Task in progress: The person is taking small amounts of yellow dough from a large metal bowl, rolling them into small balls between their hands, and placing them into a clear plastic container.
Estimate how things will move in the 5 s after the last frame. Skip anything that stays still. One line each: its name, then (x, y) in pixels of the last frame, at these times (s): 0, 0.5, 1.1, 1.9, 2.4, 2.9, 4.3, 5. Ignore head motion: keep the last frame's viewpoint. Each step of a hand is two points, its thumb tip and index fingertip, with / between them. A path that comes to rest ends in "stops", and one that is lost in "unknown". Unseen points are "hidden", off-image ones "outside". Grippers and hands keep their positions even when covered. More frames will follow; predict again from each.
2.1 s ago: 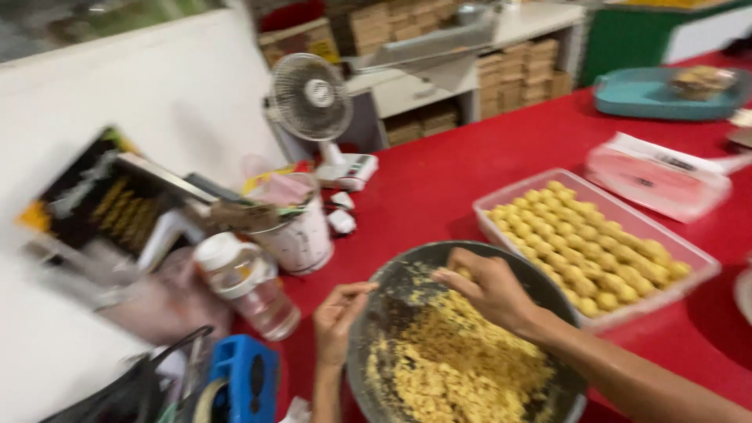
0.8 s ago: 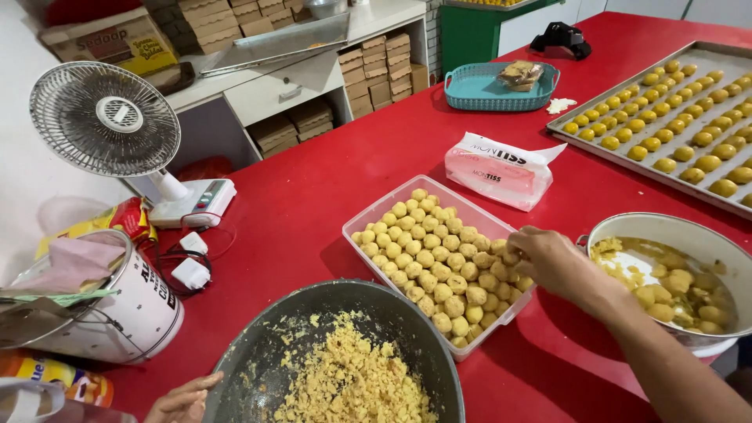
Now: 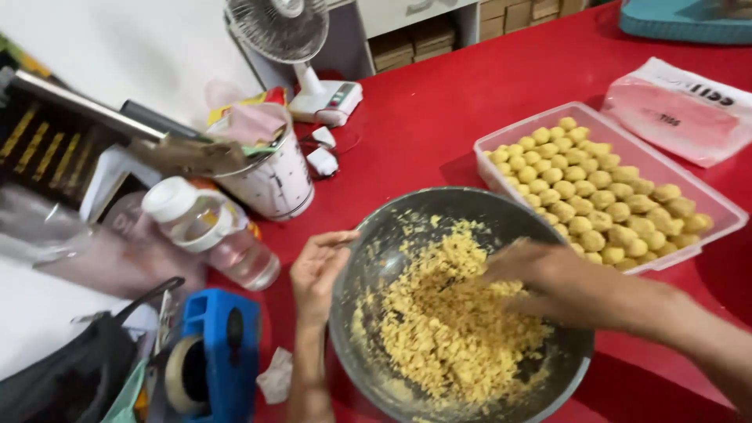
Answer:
small yellow dough ball: hidden hidden (469, 280) (459, 258) (451, 260) (449, 263) (451, 243) (444, 269)
right hand: (499, 310)/(473, 282) (481, 336)/(481, 329) (458, 257)/(443, 274) (449, 253)/(444, 269) (445, 246)/(431, 251) (442, 239)/(432, 257) (439, 213)/(424, 246) (427, 253)/(418, 261)

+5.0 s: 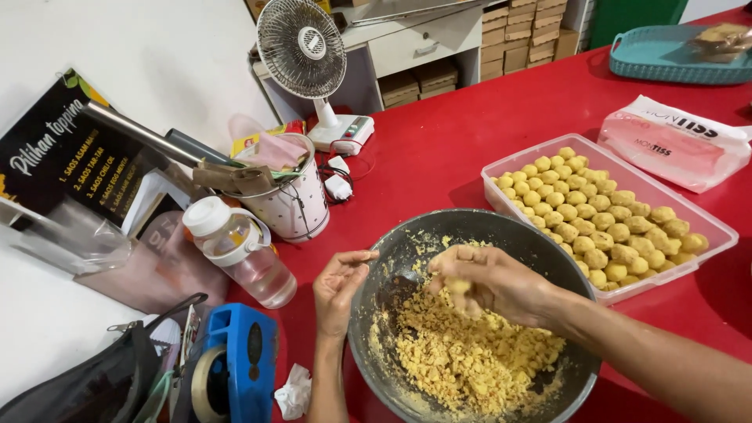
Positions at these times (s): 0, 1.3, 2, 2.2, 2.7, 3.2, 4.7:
small yellow dough ball: (458, 283) (458, 261) (460, 281) (473, 279) (470, 284) (469, 273) (442, 266)
left hand: (366, 265)/(368, 254) (366, 265)/(367, 254) (365, 267)/(368, 255) (366, 266)/(368, 255) (366, 267)/(367, 255) (365, 268)/(366, 256) (454, 280)/(439, 245)
right hand: (443, 268)/(434, 276) (459, 244)/(453, 266) (451, 260)/(439, 280) (450, 242)/(475, 295) (445, 256)/(471, 303) (450, 249)/(458, 278) (453, 260)/(446, 254)

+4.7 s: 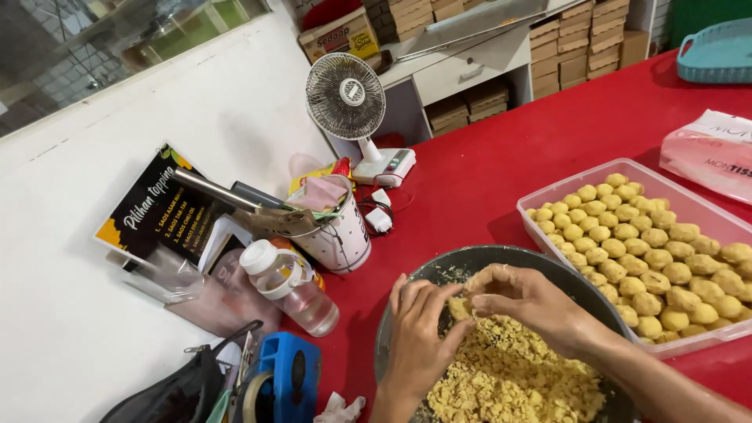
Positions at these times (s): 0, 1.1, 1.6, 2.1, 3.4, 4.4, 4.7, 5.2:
small yellow dough ball: (462, 308) (470, 302) (509, 280) (497, 284) (491, 297) (480, 297) (480, 285) (499, 297)
left hand: (476, 322)/(459, 287) (482, 317)/(457, 269) (462, 315)/(448, 273) (434, 327)/(433, 304) (421, 330)/(425, 308) stops
right hand: (471, 303)/(467, 296) (487, 273)/(467, 278) (500, 261)/(495, 285) (496, 263)/(480, 276) (469, 264)/(454, 300) (453, 289)/(467, 318) (455, 288)/(448, 282) (479, 270)/(490, 305)

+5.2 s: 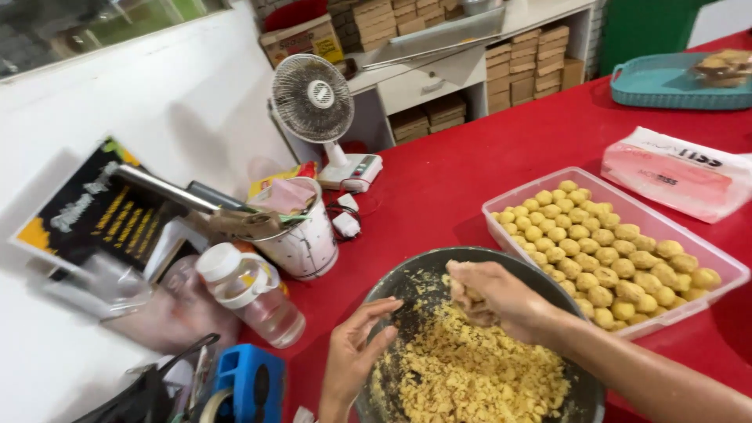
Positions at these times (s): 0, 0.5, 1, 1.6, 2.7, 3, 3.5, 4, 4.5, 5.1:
small yellow dough ball: (472, 294) (615, 268) (601, 291) hidden hidden hidden hidden hidden hidden hidden
small yellow dough ball: hidden hidden hidden hidden (478, 325) (478, 324) (478, 321) (477, 318) (466, 305) (468, 304)
left hand: (396, 327)/(399, 304) (379, 339)/(387, 311) (361, 355)/(369, 323) (386, 327)/(390, 305) (384, 330)/(390, 304) (384, 333)/(390, 306) (384, 333)/(391, 307) (383, 327)/(391, 303) stops
right hand: (452, 268)/(464, 302) (601, 280)/(583, 274) (619, 290)/(605, 291) outside/(508, 371) (477, 341)/(466, 335) (472, 383)/(442, 362) (463, 354)/(454, 359) (463, 334)/(465, 332) (451, 311)/(459, 330) (451, 314)/(451, 320)

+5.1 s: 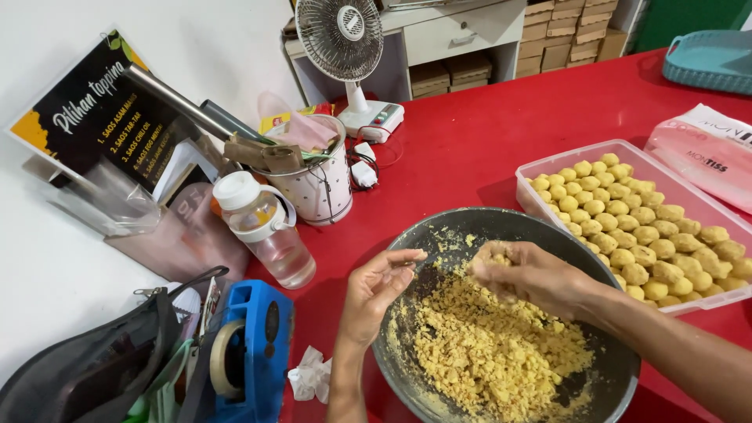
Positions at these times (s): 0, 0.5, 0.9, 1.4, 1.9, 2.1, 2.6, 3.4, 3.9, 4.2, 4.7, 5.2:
small yellow dough ball: (499, 262) (492, 275) (505, 271) (493, 274) (485, 274) (493, 262) (481, 280) (470, 269) (473, 274) (475, 275) (474, 265) (483, 264)
left hand: (411, 274)/(420, 254) (411, 273)/(419, 254) (411, 271)/(421, 252) (411, 272)/(419, 253) (412, 272)/(421, 252) (411, 269)/(420, 250) (413, 269)/(420, 250) (420, 271)/(422, 250) (477, 294)/(467, 257) (480, 291)/(470, 256) (477, 282)/(465, 254) (498, 276)/(477, 253)
right hand: (480, 271)/(478, 277) (486, 271)/(472, 278) (483, 237)/(499, 283) (479, 277)/(468, 285) (485, 273)/(470, 269) (500, 232)/(471, 254) (453, 297)/(447, 291) (467, 276)/(458, 270) (479, 276)/(468, 269) (486, 271)/(481, 269) (500, 253)/(495, 268) (498, 259)/(487, 255)

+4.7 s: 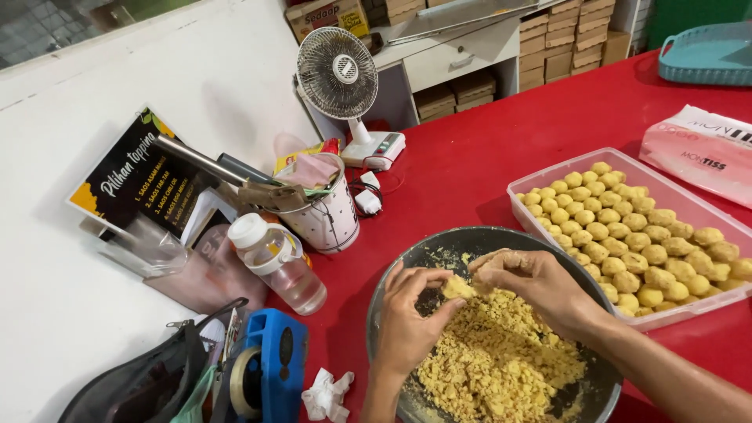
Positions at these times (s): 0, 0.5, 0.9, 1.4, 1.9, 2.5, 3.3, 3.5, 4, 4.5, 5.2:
small yellow dough ball: (458, 288) (466, 286) (480, 276) (486, 277) (485, 283) (476, 282) (485, 287) (483, 277) (491, 266) (502, 258) (486, 263)
left hand: (462, 303)/(449, 278) (476, 298)/(460, 276) (491, 288)/(471, 264) (436, 298)/(431, 276) (433, 298)/(431, 278) (430, 299)/(428, 279) (422, 293)/(425, 281) (419, 289)/(426, 279) (419, 291)/(427, 281) (419, 288)/(429, 279) (416, 285)/(426, 275)
right hand: (480, 274)/(478, 290) (481, 280)/(472, 277) (486, 255)/(459, 262) (464, 250)/(501, 285) (461, 253)/(500, 295) (457, 264)/(469, 300) (476, 298)/(470, 303) (474, 282)/(463, 282) (474, 265)/(471, 277) (491, 264)/(484, 266) (481, 248)/(461, 248)

